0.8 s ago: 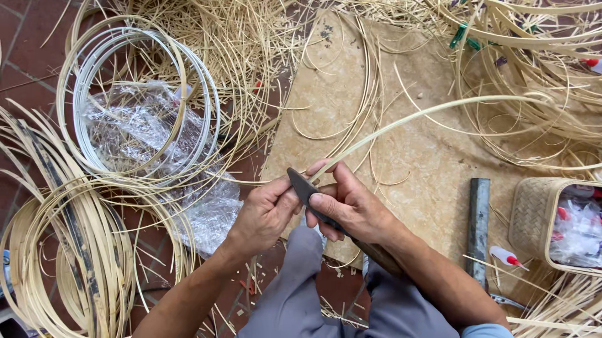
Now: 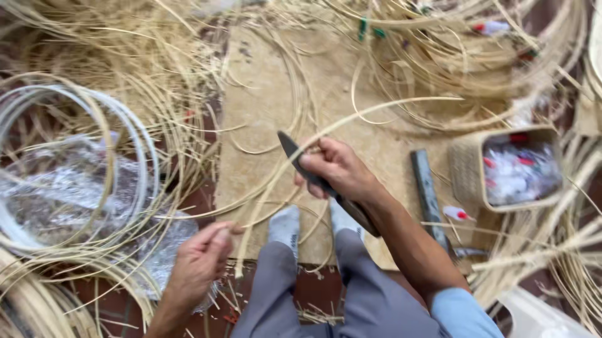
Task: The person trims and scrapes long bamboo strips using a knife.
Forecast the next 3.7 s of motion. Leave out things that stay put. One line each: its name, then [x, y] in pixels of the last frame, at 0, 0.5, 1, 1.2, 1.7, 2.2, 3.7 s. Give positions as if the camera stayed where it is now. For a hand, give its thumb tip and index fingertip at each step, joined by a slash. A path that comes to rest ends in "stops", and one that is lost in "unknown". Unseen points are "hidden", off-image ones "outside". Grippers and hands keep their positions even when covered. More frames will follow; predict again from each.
knife with dark blade and wooden handle: [329, 188] [426, 137] [312, 232] [312, 229] [330, 209] [353, 183] [317, 222]
long thin bamboo strip: [334, 127] [118, 72] [272, 163] [274, 181] [255, 212] [239, 240] [229, 86]
left hand: [224, 236]/[239, 231] [83, 264]/[94, 252] [242, 206]/[239, 206] [249, 211]/[250, 197] [236, 232]/[240, 210] [229, 254]/[239, 233] [194, 196]/[198, 169]
right hand: [310, 154]/[307, 152] [439, 79]/[426, 78] [278, 199]/[264, 192] [271, 197]/[264, 197] [294, 173]/[292, 175] [321, 155]/[318, 156] [290, 192]/[271, 164]

